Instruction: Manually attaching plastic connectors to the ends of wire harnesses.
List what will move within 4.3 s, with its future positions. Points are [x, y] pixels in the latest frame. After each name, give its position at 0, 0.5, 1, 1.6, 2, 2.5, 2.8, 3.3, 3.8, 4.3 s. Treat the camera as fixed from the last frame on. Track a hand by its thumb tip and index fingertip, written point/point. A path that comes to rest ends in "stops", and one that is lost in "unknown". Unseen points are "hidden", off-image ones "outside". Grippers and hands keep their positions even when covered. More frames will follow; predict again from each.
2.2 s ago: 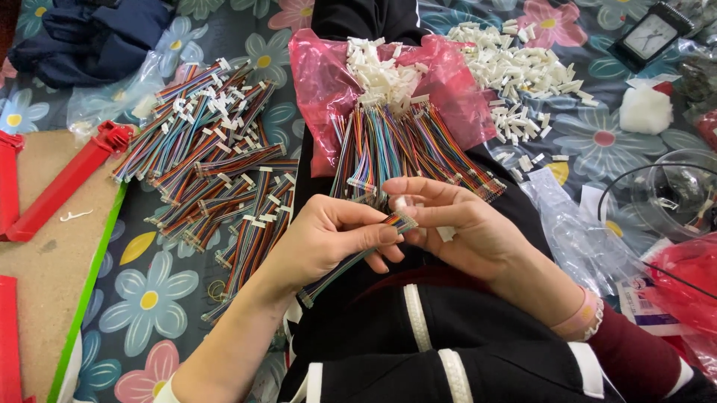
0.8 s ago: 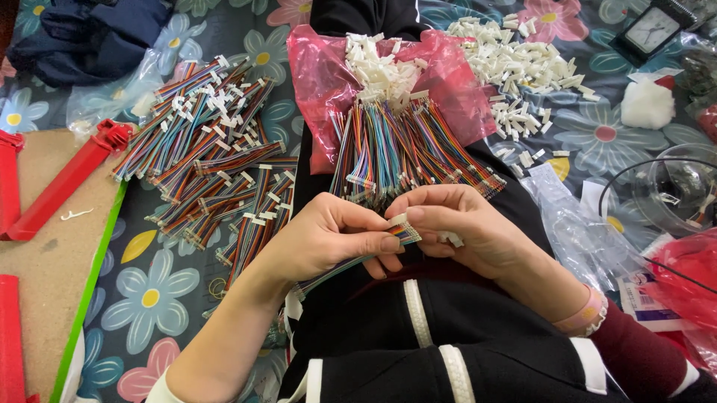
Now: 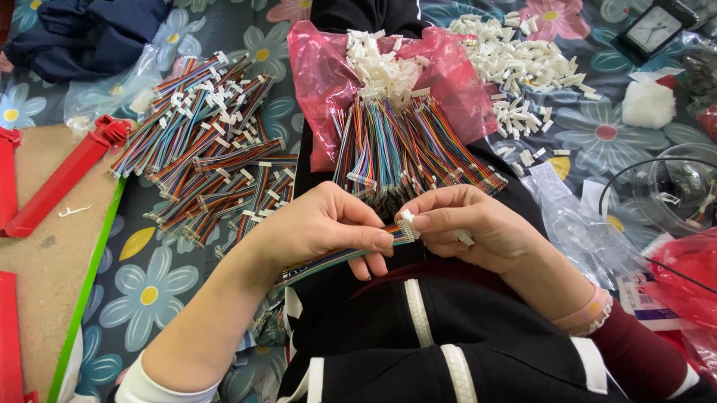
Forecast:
multicolored ribbon wire harness: [342, 253] [340, 250] [334, 254] [333, 253] [337, 252] [336, 247] [336, 236] [338, 234] [344, 235] [346, 226]
handful of white plastic connectors: [464, 237] [463, 238] [463, 241] [451, 217] [450, 220] [446, 227] [448, 221] [452, 217] [449, 217] [446, 212]
left hand: [392, 246]/[395, 251] [390, 242]/[391, 248] [384, 243]/[387, 251] [382, 240]/[389, 250] [384, 238]/[391, 247] [382, 242]/[389, 248] [384, 232]/[392, 243] [375, 215]/[385, 226] [379, 222]/[384, 246] [386, 226]/[388, 241]
right hand: [417, 225]/[407, 220] [414, 227]/[405, 222] [410, 230]/[400, 221] [405, 232]/[403, 228] [405, 227]/[403, 223] [400, 234]/[397, 228] [399, 226]/[400, 221] [403, 220]/[403, 213] [401, 216]/[400, 210] [401, 212]/[399, 209]

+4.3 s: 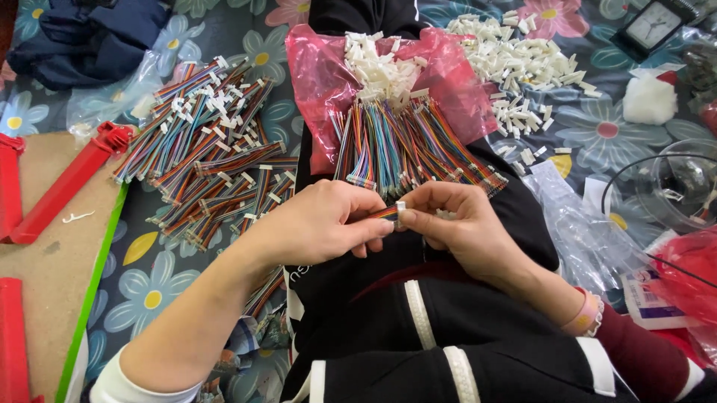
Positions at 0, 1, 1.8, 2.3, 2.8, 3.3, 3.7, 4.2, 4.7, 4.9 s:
multicolored ribbon wire harness: [345, 229] [273, 241] hidden hidden hidden hidden hidden hidden hidden hidden
multicolored ribbon wire harness: hidden hidden [436, 111] [389, 127] [383, 157] [358, 157] [360, 233] [368, 237] [360, 220] [355, 215]
small white plastic connector: [401, 213] [295, 193] hidden hidden hidden hidden hidden hidden hidden hidden
handful of white plastic connectors: [445, 214] hidden hidden [465, 227] hidden hidden hidden hidden [455, 191] [454, 194]
left hand: [384, 229]/[387, 243] [292, 207]/[304, 210] [385, 187]/[400, 192] [410, 176]/[398, 198] [400, 151]/[409, 146] [332, 93]/[351, 91] [406, 198]/[412, 208] [424, 195]/[421, 214] [395, 175]/[404, 184] [392, 174]/[404, 184]
right hand: [399, 214]/[398, 211] [481, 148]/[476, 152] [485, 130]/[471, 142] [429, 189]/[416, 234] [406, 218]/[406, 236] [391, 227]/[384, 239] [424, 155]/[398, 189] [418, 160]/[415, 176] [447, 154]/[415, 132] [426, 175]/[404, 143]

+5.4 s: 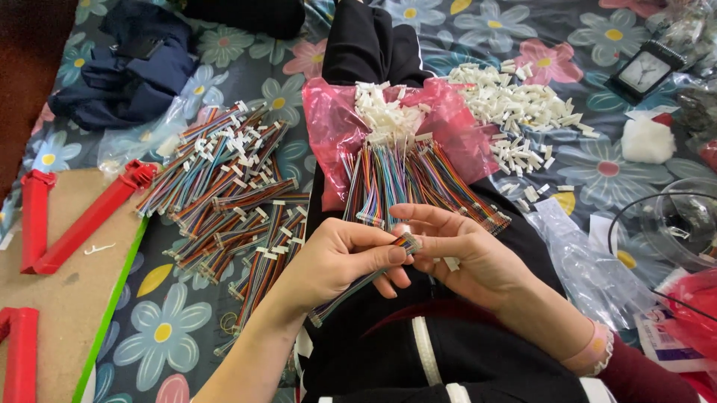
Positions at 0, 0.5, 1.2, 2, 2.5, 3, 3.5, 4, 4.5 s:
multicolored ribbon wire harness: [361, 281] [359, 280] [344, 278] [341, 278] [340, 279] [342, 281] [346, 269] [345, 268] [358, 257]
small white plastic connector: [400, 231] [405, 240] [408, 251] [407, 251] [406, 255] [406, 257] [404, 248] [404, 251] [408, 239]
handful of white plastic connectors: [451, 262] [453, 269] hidden hidden [445, 246] [448, 250] [444, 248] [443, 252] [447, 242]
left hand: [407, 254]/[412, 260] [406, 255]/[413, 258] [392, 269]/[398, 274] [392, 270]/[397, 276] [390, 272]/[395, 278] [392, 274]/[394, 280] [397, 266]/[404, 275] [390, 264]/[393, 283] [393, 254]/[392, 269]
right hand: [410, 243]/[394, 212] [412, 248]/[402, 237] [415, 257]/[405, 249] [411, 257]/[400, 245] [411, 262]/[402, 250] [407, 261]/[402, 249] [400, 252]/[401, 243] [402, 254]/[400, 246] [407, 240]/[406, 235]

